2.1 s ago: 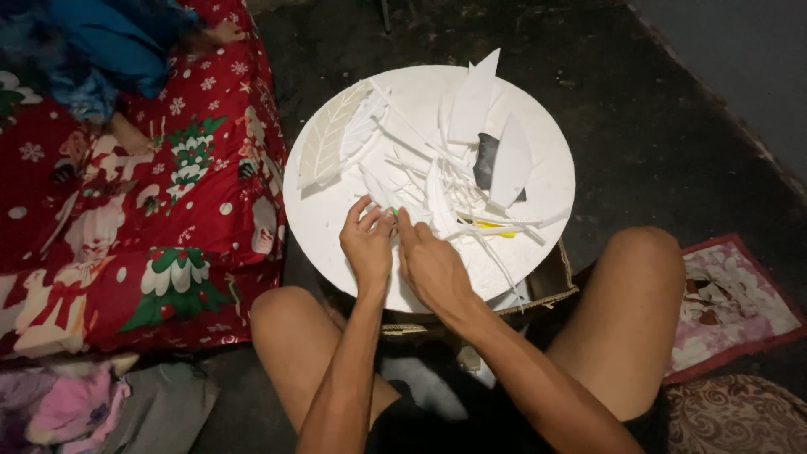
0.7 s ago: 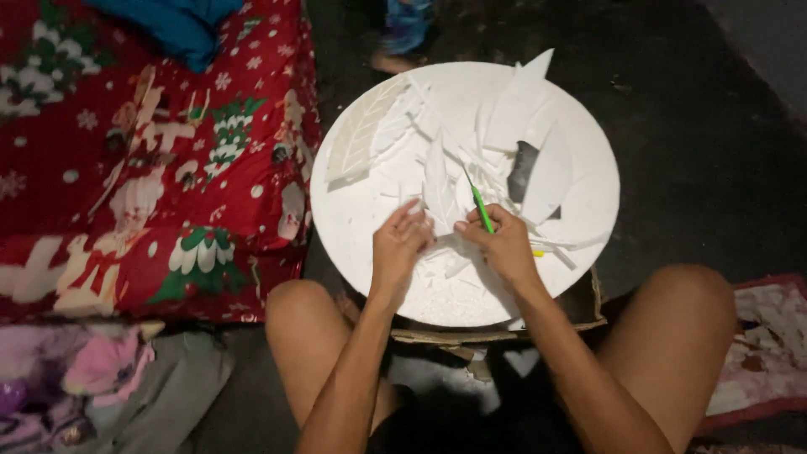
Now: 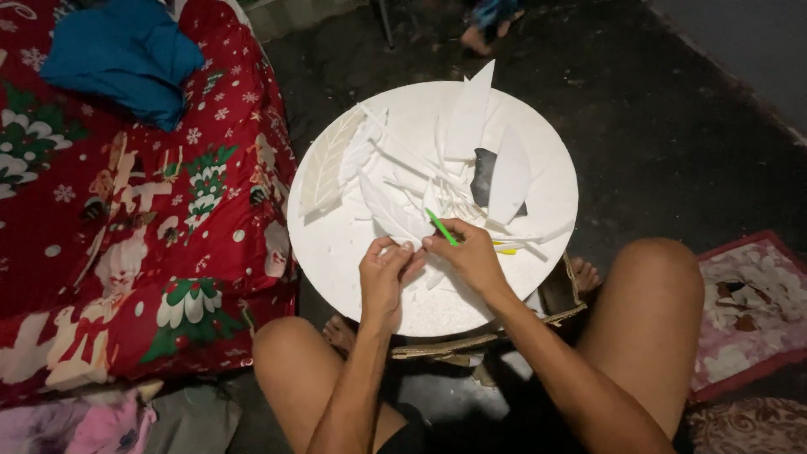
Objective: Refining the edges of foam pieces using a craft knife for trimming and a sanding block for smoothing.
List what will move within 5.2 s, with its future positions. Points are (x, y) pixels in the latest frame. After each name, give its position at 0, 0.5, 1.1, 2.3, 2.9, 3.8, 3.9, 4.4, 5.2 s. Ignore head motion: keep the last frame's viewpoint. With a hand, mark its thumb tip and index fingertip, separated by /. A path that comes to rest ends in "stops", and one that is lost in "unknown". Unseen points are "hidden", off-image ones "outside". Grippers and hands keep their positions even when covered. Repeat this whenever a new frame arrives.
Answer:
green craft knife: (440, 226) (427, 218) (406, 234) (396, 231) (399, 244) (407, 258) (407, 256) (431, 234) (426, 234)
small carved foam leaf: (392, 214) (350, 233) (343, 238) (341, 237) (340, 234) (349, 232) (351, 230) (349, 227) (403, 242)
left hand: (407, 246)/(400, 242) (378, 235)/(371, 235) (378, 238)/(364, 237) (381, 234)/(368, 238) (381, 231)/(369, 235) (388, 229)/(372, 229) (389, 228)/(374, 230) (379, 228)/(367, 232) (389, 237)/(388, 230)
right hand: (421, 246)/(428, 227) (435, 238)/(426, 223) (419, 255)/(415, 232) (404, 253)/(404, 231) (405, 267)/(408, 248) (414, 283)/(416, 261) (415, 278)/(417, 257) (437, 254)/(442, 251) (419, 252)/(427, 258)

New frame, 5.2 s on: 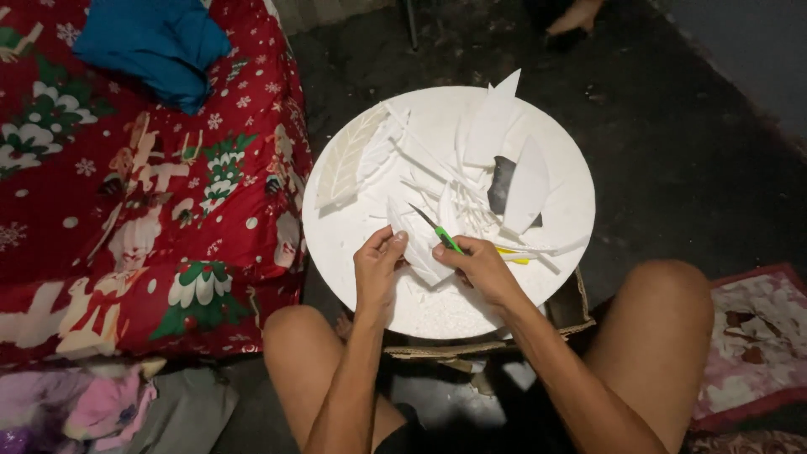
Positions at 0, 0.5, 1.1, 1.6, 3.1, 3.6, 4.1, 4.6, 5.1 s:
green craft knife: (441, 233) (461, 223) (440, 221) (483, 199) (499, 213) (451, 231) (479, 205) (520, 187) (498, 208)
small carved foam leaf: (417, 240) (411, 257) (407, 261) (404, 260) (403, 254) (418, 227) (436, 230) (443, 239) (441, 235)
left hand: (404, 233)/(403, 227) (408, 241)/(407, 233) (417, 241)/(418, 235) (417, 240)/(418, 235) (394, 241)/(395, 221) (396, 237)/(395, 220) (425, 260)/(416, 240) (426, 263)/(420, 243) (419, 253)/(414, 234)
right hand: (433, 251)/(439, 258) (451, 234)/(454, 251) (466, 228)/(446, 210) (502, 207)/(484, 190) (470, 222)/(472, 213) (430, 257)/(437, 246) (449, 222)/(471, 190) (498, 194)/(494, 200) (483, 219)/(483, 207)

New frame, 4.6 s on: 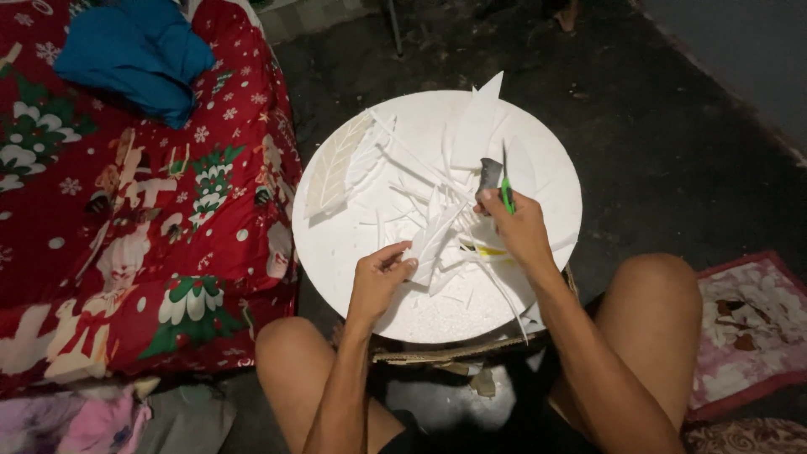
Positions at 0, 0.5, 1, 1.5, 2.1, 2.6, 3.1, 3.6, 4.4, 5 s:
green craft knife: (506, 187) (485, 208) (498, 197) (462, 234) (433, 245) (416, 248) (413, 254) (411, 255) (417, 247) (431, 238)
small carved foam leaf: (432, 242) (430, 239) (429, 234) (383, 230) (347, 222) (348, 224) (349, 224) (353, 224) (329, 230) (358, 228)
left hand: (416, 267)/(410, 247) (409, 257)/(404, 238) (401, 253)/(395, 236) (415, 252)/(405, 237) (388, 238)/(379, 234) (385, 238)/(378, 235) (388, 240)/(378, 236) (391, 240)/(382, 236) (364, 234)/(358, 236) (387, 242)/(385, 245)
right hand: (484, 195)/(481, 200) (470, 220)/(470, 207) (469, 214)/(473, 205) (430, 248)/(433, 242) (429, 261)/(436, 235) (429, 259)/(427, 252) (423, 273)/(422, 257) (423, 275)/(419, 258) (430, 273)/(425, 247) (420, 257)/(427, 262)

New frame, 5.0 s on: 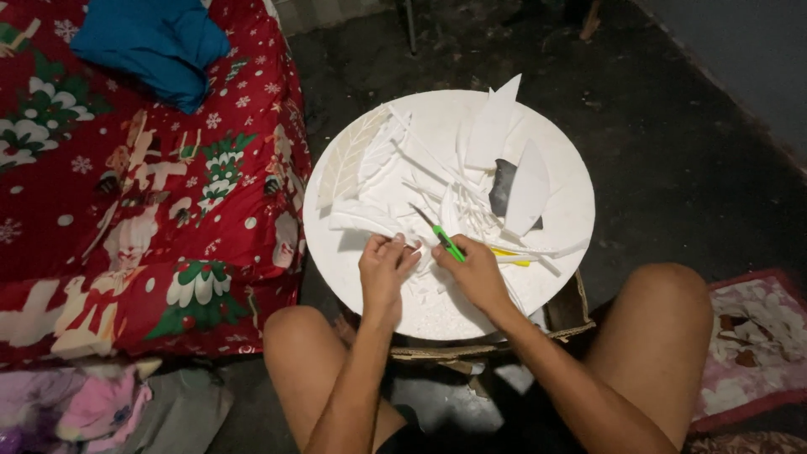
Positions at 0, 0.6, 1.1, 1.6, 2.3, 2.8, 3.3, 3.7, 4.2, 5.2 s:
green craft knife: (443, 236) (559, 168) (509, 208) (446, 248) (526, 125) (511, 126) (535, 94) (466, 187) (555, 168) (534, 195)
small carved foam leaf: (371, 221) (360, 148) (365, 157) stops
long pointed foam piece: (492, 125) (492, 125) (492, 125) (492, 125) (492, 125) (486, 127) (499, 82) (413, 168) (386, 163) (447, 191)
broad leaf-shaped foam piece: (527, 190) (527, 190) (527, 190) (527, 190) (527, 190) (527, 190) (527, 190) (530, 186) (533, 182) (479, 190)
left hand: (399, 236)/(396, 239) (397, 192)/(377, 184) (403, 244)/(393, 221) (389, 229)/(398, 229) (411, 250)/(378, 211) (400, 238)/(357, 204) (393, 240)/(370, 217) (429, 244)/(411, 220) (382, 234)/(374, 226) (439, 249)/(423, 222)
right hand: (431, 253)/(437, 259) (534, 192)/(542, 206) (494, 212)/(499, 223) (464, 258)/(468, 268) (510, 132)/(514, 144) (494, 141)/(522, 144) (513, 109)/(520, 118) (441, 204)/(453, 210) (529, 182)/(533, 176) (501, 208)/(513, 199)

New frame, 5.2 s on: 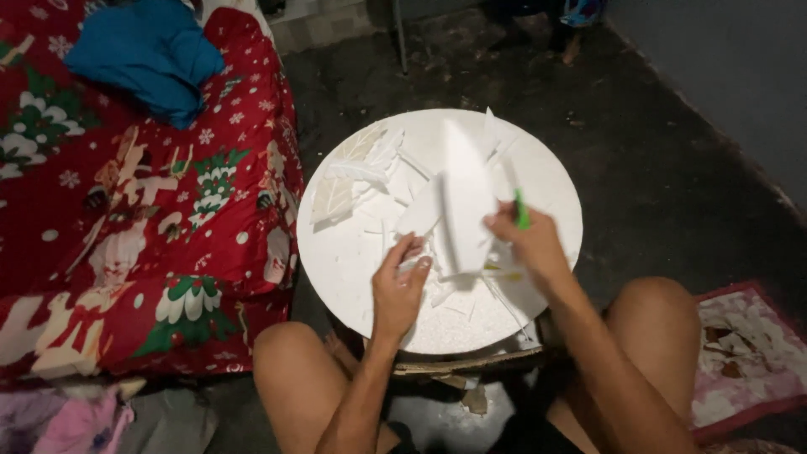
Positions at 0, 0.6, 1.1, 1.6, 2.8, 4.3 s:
green craft knife: (520, 207) (499, 219) (456, 241) (513, 225) (502, 201) (536, 181)
long pointed foam piece: (422, 209) (422, 209) (422, 209) (472, 191) (434, 184) (434, 184)
broad leaf-shaped foam piece: (467, 202) (368, 221) (390, 231) (418, 235) (404, 232) (500, 163)
left hand: (429, 260)/(413, 234) (369, 247)/(358, 237) (383, 255)/(375, 245) (417, 246)/(407, 235) (402, 222)/(373, 214) (437, 237)/(402, 214)
right hand: (489, 219)/(500, 211) (478, 235)/(484, 228) (455, 264)/(465, 246) (503, 235)/(507, 220) (488, 209)/(490, 199) (505, 187)/(513, 183)

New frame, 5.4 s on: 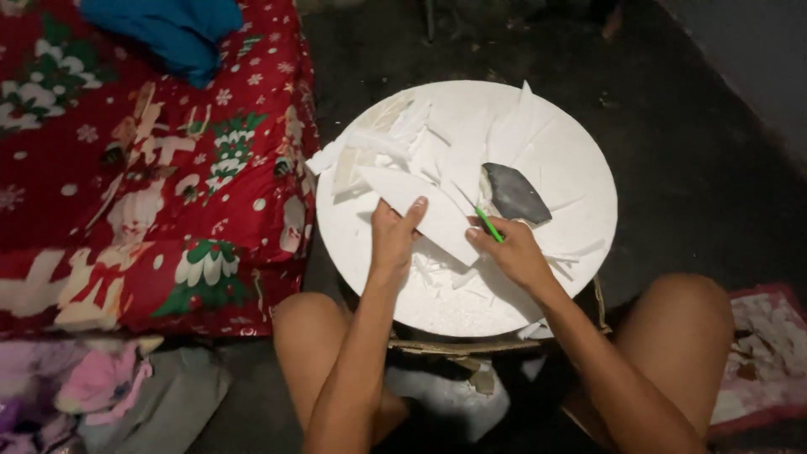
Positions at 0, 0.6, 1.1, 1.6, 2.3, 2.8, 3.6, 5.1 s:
green craft knife: (484, 219) (545, 188) (567, 171) (559, 166) (514, 203) (479, 215) (420, 129) (418, 135)
long pointed foam piece: (463, 166) (463, 166) (506, 168) (455, 168) (428, 193) (419, 218) stops
broad leaf-shaped foam piece: (422, 213) (497, 187) (550, 159) (558, 161) (537, 167) stops
left hand: (425, 200)/(412, 191) (413, 201)/(416, 210) (511, 205)/(498, 210) (441, 180)/(414, 161) (414, 216)/(409, 207) (399, 190)/(397, 175) (408, 196)/(402, 178) (404, 194)/(399, 176)
right hand: (466, 236)/(467, 233) (525, 192)/(525, 198) (546, 178)/(549, 190) (544, 175)/(551, 177) (489, 206)/(493, 198) (455, 232)/(469, 217) (430, 156)/(431, 134) (428, 161)/(429, 144)

